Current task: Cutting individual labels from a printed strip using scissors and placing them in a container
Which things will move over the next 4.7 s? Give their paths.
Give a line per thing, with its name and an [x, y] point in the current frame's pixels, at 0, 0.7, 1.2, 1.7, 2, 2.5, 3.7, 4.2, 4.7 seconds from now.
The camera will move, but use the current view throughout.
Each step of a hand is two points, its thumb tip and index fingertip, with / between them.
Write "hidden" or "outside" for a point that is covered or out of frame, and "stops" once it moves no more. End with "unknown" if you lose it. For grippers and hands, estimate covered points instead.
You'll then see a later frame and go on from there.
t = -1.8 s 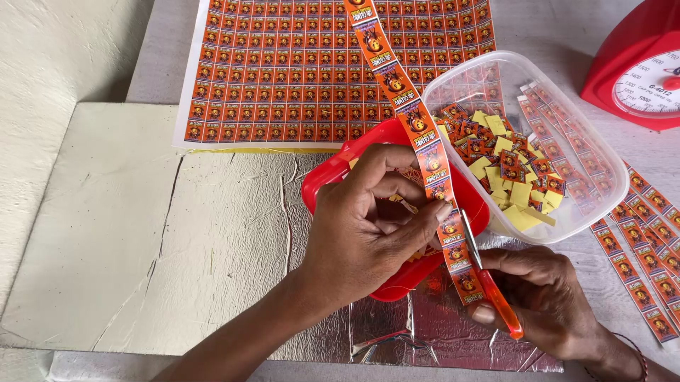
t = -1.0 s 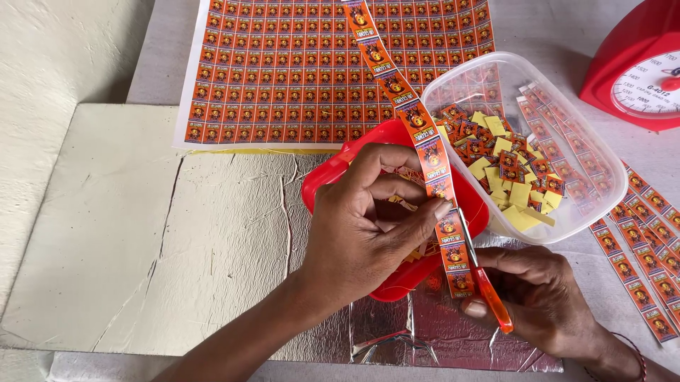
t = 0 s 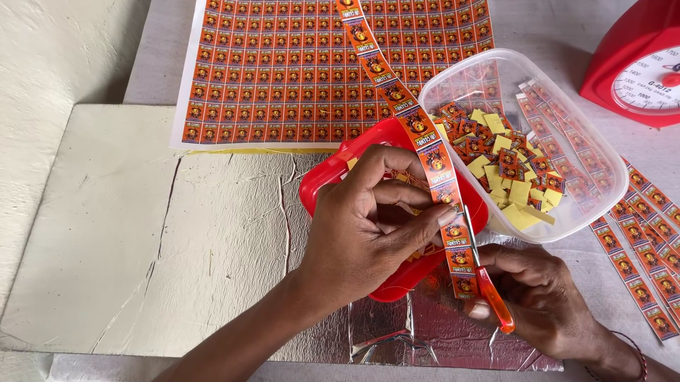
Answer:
orange printed label strip: [430, 152] [431, 153] [431, 154] [430, 151] [425, 149] [422, 157] [430, 168] [430, 170] [436, 176]
left hand: [451, 220]/[427, 182] [449, 220]/[425, 181] [450, 219]/[428, 179] [451, 217]/[426, 173] [441, 203]/[419, 157] [438, 202]/[414, 161] [443, 205]/[414, 162] [442, 205]/[416, 158] [450, 213]/[427, 161]
right hand: [468, 308]/[447, 276] [464, 306]/[447, 282] [465, 308]/[443, 274] [459, 304]/[443, 276] [457, 307]/[437, 274] [453, 306]/[440, 276] [458, 306]/[443, 273] [459, 306]/[444, 275] [464, 307]/[445, 278]

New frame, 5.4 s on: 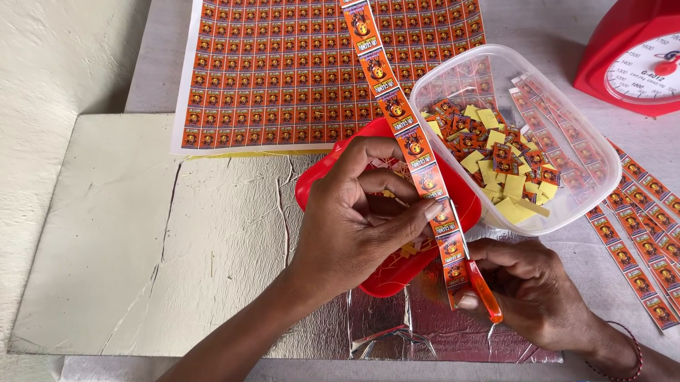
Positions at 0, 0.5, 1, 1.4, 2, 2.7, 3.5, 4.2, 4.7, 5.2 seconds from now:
orange printed label strip: [425, 174] [425, 174] [429, 179] [431, 182] [433, 182] [427, 181] [432, 191] stops
left hand: [440, 210]/[415, 161] [439, 210]/[413, 157] [442, 216]/[418, 162] [444, 217]/[420, 164] [447, 219]/[422, 165] [430, 200]/[407, 156] [444, 216]/[419, 160] stops

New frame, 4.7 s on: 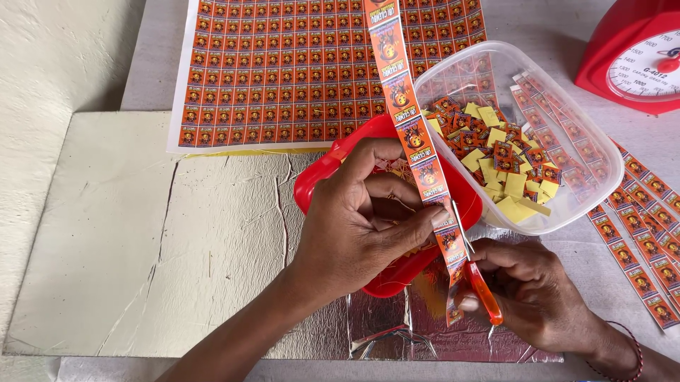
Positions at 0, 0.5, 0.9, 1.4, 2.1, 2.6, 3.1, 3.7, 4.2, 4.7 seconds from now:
orange printed label strip: [433, 192] [436, 193] [427, 192] [438, 200] [438, 201] [438, 201] [437, 200] [445, 226] [448, 230] [448, 231]
left hand: [444, 217]/[420, 163] [443, 218]/[419, 157] [433, 200]/[407, 155] [443, 218]/[423, 161] [443, 216]/[424, 161] [444, 216]/[424, 161] [444, 216]/[420, 158] [444, 214]/[421, 154] [449, 219]/[423, 162] [448, 218]/[423, 164]

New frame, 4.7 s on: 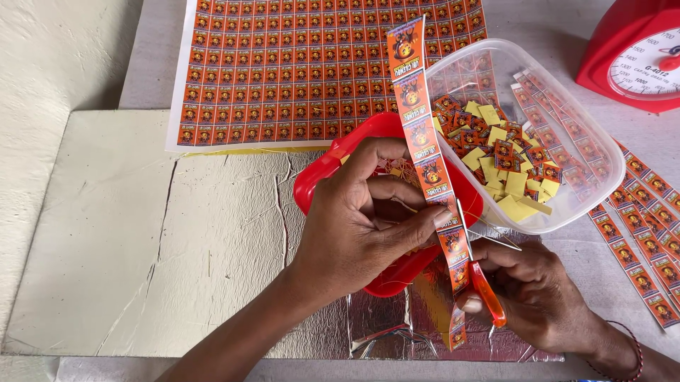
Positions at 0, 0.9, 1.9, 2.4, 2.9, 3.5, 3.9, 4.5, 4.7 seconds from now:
orange printed label strip: [448, 230] [448, 229] [451, 243] [450, 243] [450, 244] [445, 245] [453, 259] stops
left hand: [449, 218]/[423, 163] [448, 216]/[425, 158] [447, 214]/[422, 163] [447, 212]/[423, 160] [446, 212]/[423, 157] [437, 200]/[412, 152] [444, 213]/[422, 158] stops
right hand: [461, 303]/[446, 278] [460, 299]/[444, 277] [460, 303]/[437, 269] [460, 302]/[439, 270] [462, 301]/[438, 265] [457, 305]/[439, 268] [460, 307]/[438, 270] [462, 301]/[444, 273] [463, 299]/[446, 273]

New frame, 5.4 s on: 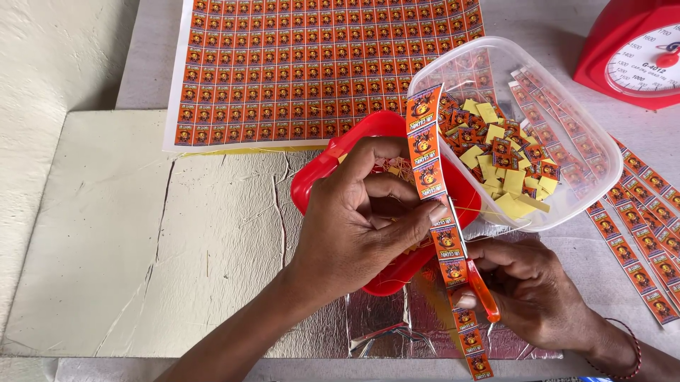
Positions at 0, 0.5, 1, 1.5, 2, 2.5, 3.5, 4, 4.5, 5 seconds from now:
orange printed label strip: [450, 258] [449, 258] [450, 267] [453, 269] [453, 269] [453, 269] [457, 277] stops
right hand: [460, 293]/[440, 268] [454, 299]/[442, 275] [456, 303]/[444, 281] [457, 302]/[438, 268] [457, 300]/[440, 272] [458, 300]/[445, 277] [458, 303]/[444, 277] [460, 300]/[439, 272] stops

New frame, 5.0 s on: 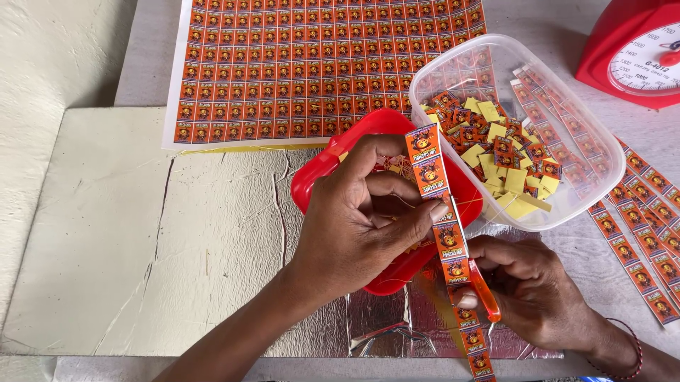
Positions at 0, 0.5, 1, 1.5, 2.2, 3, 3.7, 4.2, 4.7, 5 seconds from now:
orange printed label strip: [457, 276] [456, 275] [453, 277] [461, 286] [462, 288] [460, 288] [456, 287] [464, 295] stops
left hand: [443, 211]/[423, 159] [448, 212]/[421, 154] [433, 195]/[405, 147] [446, 215]/[425, 155] [448, 218]/[430, 156] [449, 217]/[428, 158] [438, 198]/[417, 145] [452, 217]/[437, 163] [458, 227]/[446, 178] [457, 229]/[441, 190]
right hand: [460, 296]/[441, 270] [455, 299]/[439, 267] [456, 300]/[437, 270] [460, 304]/[441, 270] [460, 301]/[442, 272] [458, 301]/[442, 270] [457, 300]/[441, 269] [462, 308]/[443, 271] [470, 309]/[445, 277] [469, 308]/[445, 278]

